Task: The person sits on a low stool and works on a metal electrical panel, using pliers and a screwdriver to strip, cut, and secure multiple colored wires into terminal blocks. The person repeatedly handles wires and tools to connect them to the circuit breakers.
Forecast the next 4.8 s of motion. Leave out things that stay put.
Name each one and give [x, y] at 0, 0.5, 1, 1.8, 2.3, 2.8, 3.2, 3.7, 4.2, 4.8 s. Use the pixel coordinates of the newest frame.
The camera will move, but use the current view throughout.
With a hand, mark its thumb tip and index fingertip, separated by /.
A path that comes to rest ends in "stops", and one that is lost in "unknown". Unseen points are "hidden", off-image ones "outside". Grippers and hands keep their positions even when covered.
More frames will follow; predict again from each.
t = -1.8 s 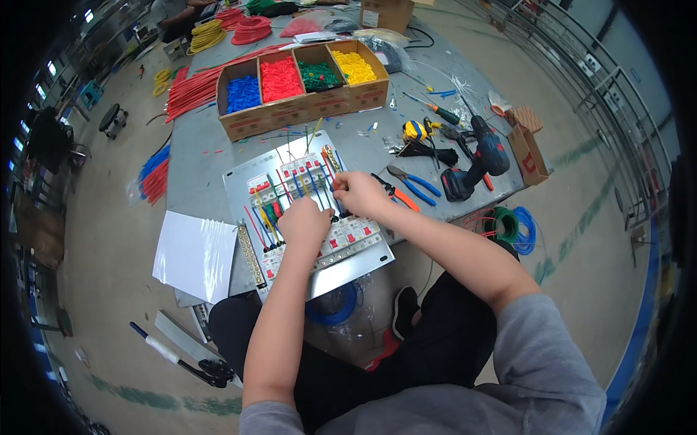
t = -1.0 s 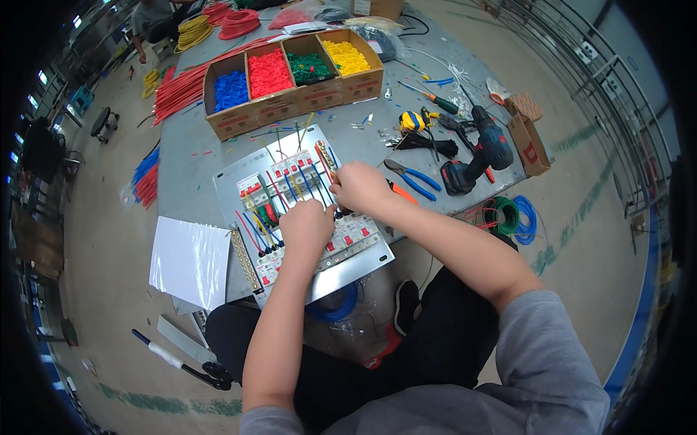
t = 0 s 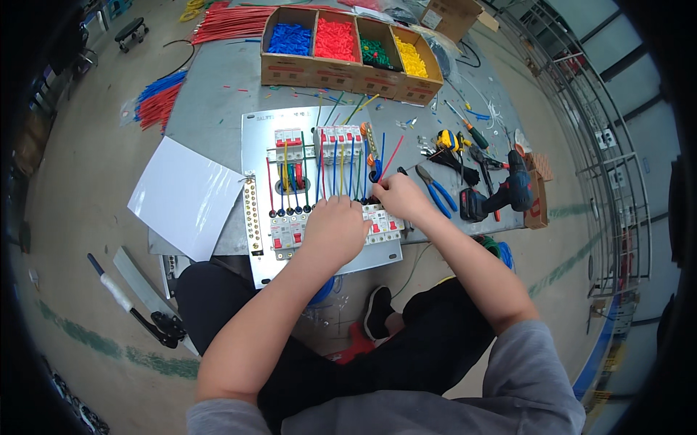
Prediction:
left hand: [368, 223]/[351, 216] [367, 227]/[354, 217] [360, 226]/[350, 210] [358, 232]/[350, 208] [357, 233]/[349, 209] [358, 233]/[349, 209] [353, 232]/[345, 212] [285, 189]/[272, 181] [286, 174]/[269, 180] [281, 196]/[270, 186]
right hand: [374, 191]/[381, 196] [374, 190]/[377, 182] [373, 177]/[373, 170] [378, 187]/[383, 184] [371, 179]/[371, 167] [369, 161]/[370, 163] [388, 146]/[393, 157] [419, 200]/[423, 196] [423, 228]/[425, 222] [343, 189]/[335, 178]

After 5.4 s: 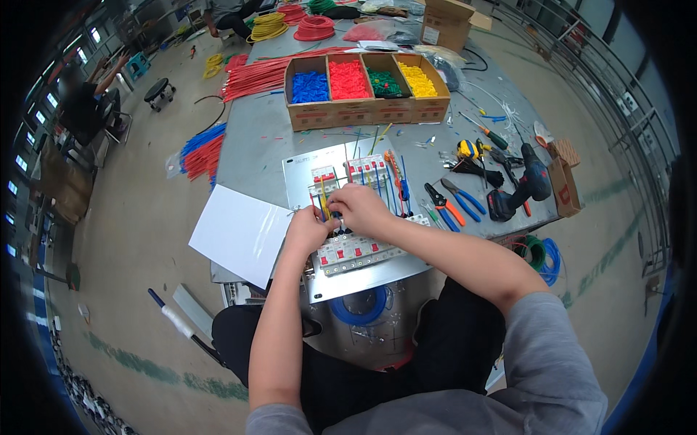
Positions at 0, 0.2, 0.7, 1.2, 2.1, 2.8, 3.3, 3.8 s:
left hand: [339, 224]/[323, 224] [338, 221]/[322, 222] [338, 215]/[319, 220] [333, 216]/[318, 220] [313, 215]/[307, 222] [309, 204]/[310, 204] [281, 173]/[284, 179] [351, 206]/[341, 222]
right hand: [332, 206]/[333, 204] [334, 203]/[332, 201] [332, 191]/[340, 193] [353, 175]/[368, 192] [432, 222]/[436, 222] [450, 238]/[453, 236] [493, 235]/[500, 241] [461, 211]/[463, 196]

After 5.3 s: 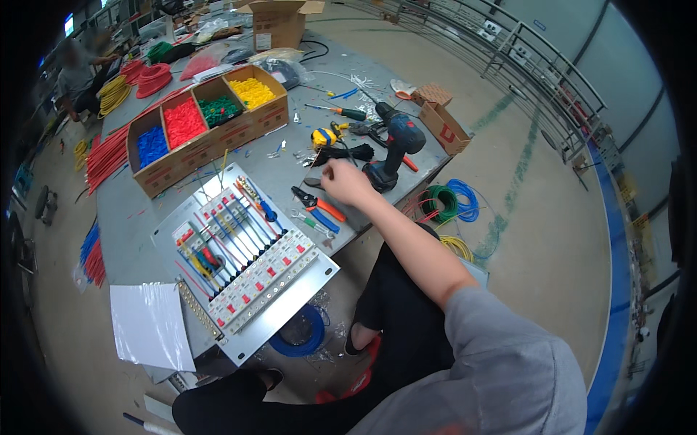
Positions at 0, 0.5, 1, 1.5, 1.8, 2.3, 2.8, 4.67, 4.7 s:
yellow tape measure: [323, 137] [314, 134] [286, 121] [238, 280] [229, 270] [153, 159] [128, 241] stops
left hand: outside outside/[302, 417] [225, 270]/[248, 272] [244, 278]/[229, 278] [185, 288]/[175, 295] [158, 257]/[162, 248] [196, 256]/[202, 253] [192, 265]/[197, 258] [191, 265]/[196, 259]
right hand: [323, 178]/[328, 172] [305, 143]/[318, 128] [290, 118]/[281, 106] [253, 293]/[225, 266] [239, 263]/[248, 247] [181, 154]/[182, 139] [154, 217]/[150, 206] stops

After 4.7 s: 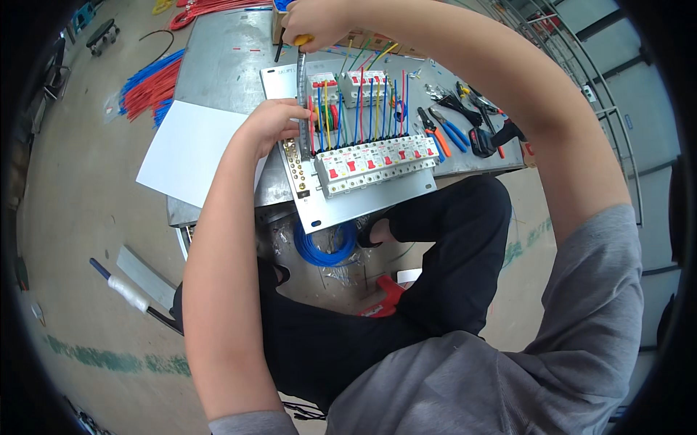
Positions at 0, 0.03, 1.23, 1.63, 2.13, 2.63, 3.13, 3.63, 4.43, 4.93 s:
yellow tape measure: [302, 39] [302, 39] [316, 14] [354, 15] [411, 33] [451, 99] [459, 107] stops
blue-handled pliers: hidden hidden hidden hidden hidden hidden hidden [470, 94] [345, 101] [335, 103]
left hand: [311, 112]/[314, 111] [310, 112]/[314, 111] [310, 103]/[312, 109] [313, 104]/[315, 112] [306, 105]/[307, 111] [286, 109]/[288, 112] [281, 109]/[281, 112] [292, 109]/[294, 112] [307, 105]/[311, 106] [312, 105]/[315, 105]
right hand: [307, 44]/[309, 39] [307, 44]/[309, 39] [311, 27]/[310, 21] [345, 23]/[344, 18] [391, 36]/[392, 31] [442, 101]/[449, 96] [433, 144]/[443, 124] [458, 93]/[456, 108] [368, 117]/[368, 96] [361, 117]/[364, 98]

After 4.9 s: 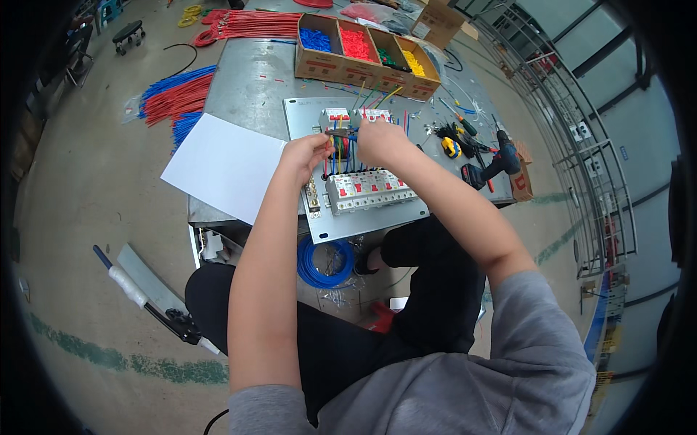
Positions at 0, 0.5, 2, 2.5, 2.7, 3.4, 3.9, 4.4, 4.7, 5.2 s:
blue-handled pliers: [348, 134] [342, 137] [357, 115] [364, 143] [364, 144] [356, 133] [352, 133] [351, 133] [353, 134] [366, 109]
left hand: [325, 135]/[328, 136] [322, 140]/[323, 140] [319, 142]/[320, 143] [333, 141]/[329, 138] [333, 150]/[331, 151] [330, 146]/[330, 140] stops
right hand: [367, 149]/[370, 133] [347, 149]/[358, 145] [366, 125]/[362, 120] [386, 150]/[377, 133] [385, 151]/[376, 133] [376, 141]/[374, 128] [370, 148]/[371, 128] [368, 144]/[370, 128] [373, 140]/[373, 121] [369, 123]/[382, 119]

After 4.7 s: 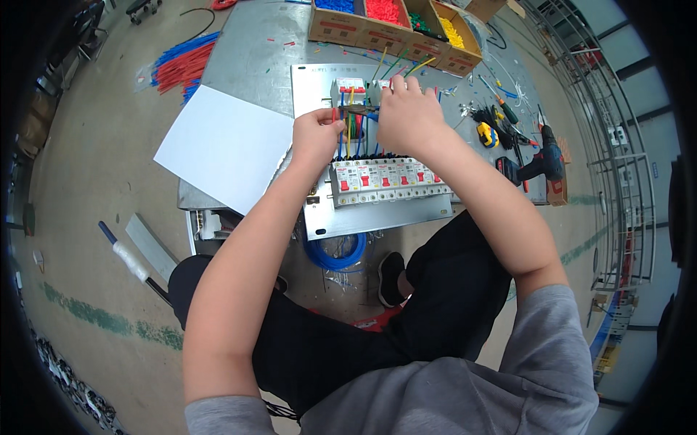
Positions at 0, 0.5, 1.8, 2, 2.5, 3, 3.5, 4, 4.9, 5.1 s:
blue-handled pliers: [368, 112] [386, 82] [382, 106] [377, 109] [384, 106] [376, 112] [376, 110] [376, 112] [394, 91] [392, 84]
right hand: [391, 120]/[394, 97] [388, 99]/[405, 96] [383, 122]/[397, 123] [375, 125]/[391, 131] [399, 120]/[398, 112] [397, 125]/[398, 108] [394, 126]/[395, 109] [398, 118]/[397, 97] [385, 105]/[398, 118] [384, 101]/[398, 114]

